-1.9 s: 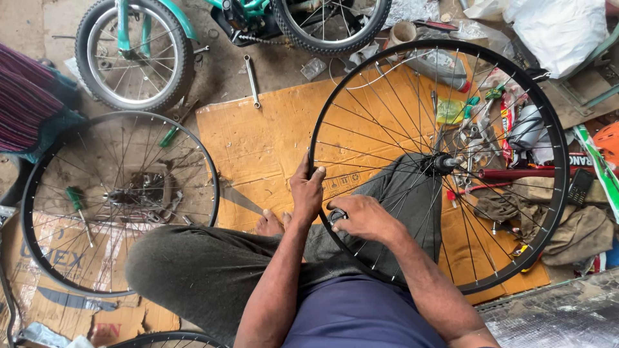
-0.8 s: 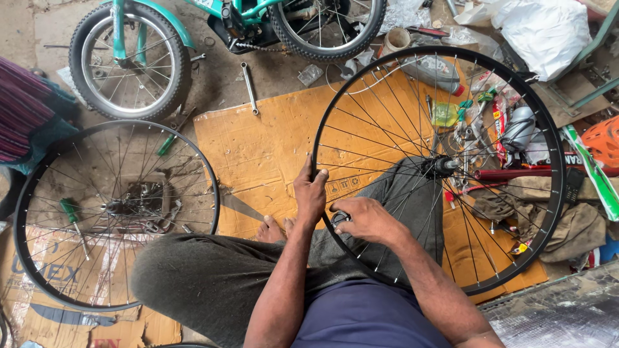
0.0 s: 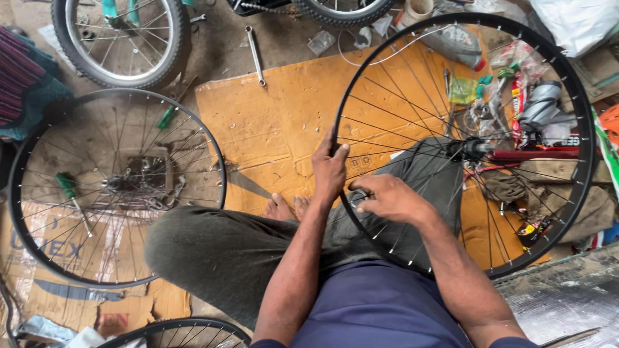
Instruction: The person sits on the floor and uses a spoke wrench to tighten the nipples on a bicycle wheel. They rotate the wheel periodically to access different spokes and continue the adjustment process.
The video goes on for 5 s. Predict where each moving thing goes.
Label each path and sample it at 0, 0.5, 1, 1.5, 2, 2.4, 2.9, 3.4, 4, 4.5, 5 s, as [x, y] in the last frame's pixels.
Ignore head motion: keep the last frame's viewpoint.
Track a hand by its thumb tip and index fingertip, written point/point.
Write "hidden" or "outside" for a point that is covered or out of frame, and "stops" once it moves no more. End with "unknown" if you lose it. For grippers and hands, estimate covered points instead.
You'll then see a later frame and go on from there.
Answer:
small metal spoke wrench: [358, 197] [357, 198] [358, 199] [358, 201] [374, 188] [367, 199] [357, 200] [353, 199] [360, 212] [359, 213] [360, 184]
left hand: [347, 147]/[334, 126] [343, 145]/[331, 126] [344, 145]/[331, 125] [346, 148]/[335, 124] [333, 141]/[333, 128] [334, 136]/[331, 124] [343, 141]/[330, 121] [342, 142]/[330, 120] [338, 136]/[327, 114] stops
right hand: [360, 210]/[353, 187] [357, 209]/[352, 186] [357, 210]/[353, 186] [360, 215]/[357, 194] [377, 194]/[381, 193] [369, 203]/[367, 194] [365, 211]/[362, 207] [363, 202]/[359, 194] [361, 217]/[356, 206] [364, 215]/[360, 211] [367, 193]/[366, 189]

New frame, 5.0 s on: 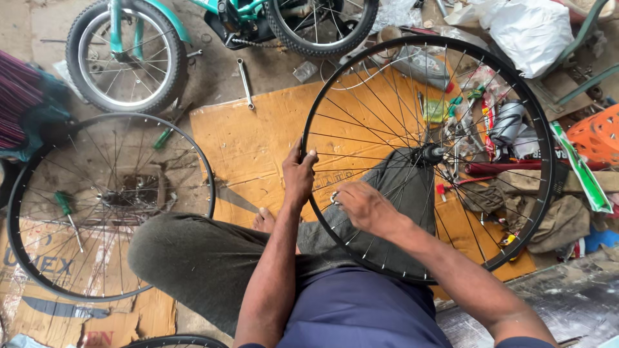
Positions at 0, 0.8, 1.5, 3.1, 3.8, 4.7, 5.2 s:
black spoked bicycle wheel: [428, 158] [430, 160] [434, 160] [435, 145] [416, 150] [435, 156] [434, 165]
small metal spoke wrench: [336, 197] [329, 215] [329, 212] [338, 209] [329, 211] [336, 216] [340, 227]
left hand: [314, 154]/[306, 138] [317, 155]/[304, 137] [312, 152]/[302, 135] [356, 172]/[359, 163] outside [305, 102]/[295, 87] [299, 39]/[319, 44]
right hand: [343, 206]/[341, 202] [335, 213]/[333, 206] [334, 218]/[327, 203] [336, 213]/[335, 198] [330, 216]/[333, 206] [338, 224]/[337, 213] [339, 233]/[342, 223]

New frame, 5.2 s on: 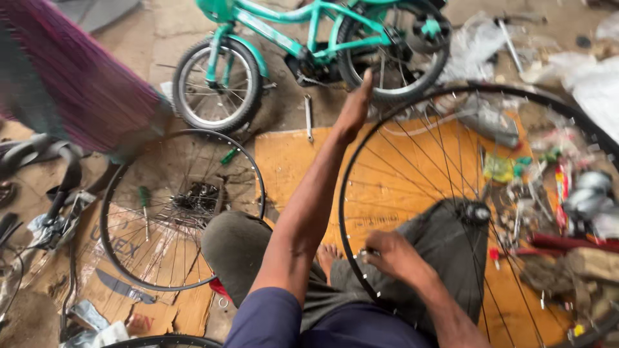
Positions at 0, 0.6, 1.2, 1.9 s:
black spoked bicycle wheel: [479, 215] [489, 216] [474, 197] [472, 196]
small metal spoke wrench: [368, 253] [369, 253] [368, 235] [362, 225]
left hand: [367, 74]/[384, 82] [488, 242]/[496, 240] [239, 73]/[188, 64] [359, 178]/[351, 158]
right hand: [366, 260]/[371, 250] [366, 261]/[370, 250] [366, 242]/[371, 232] [365, 231]/[362, 228]

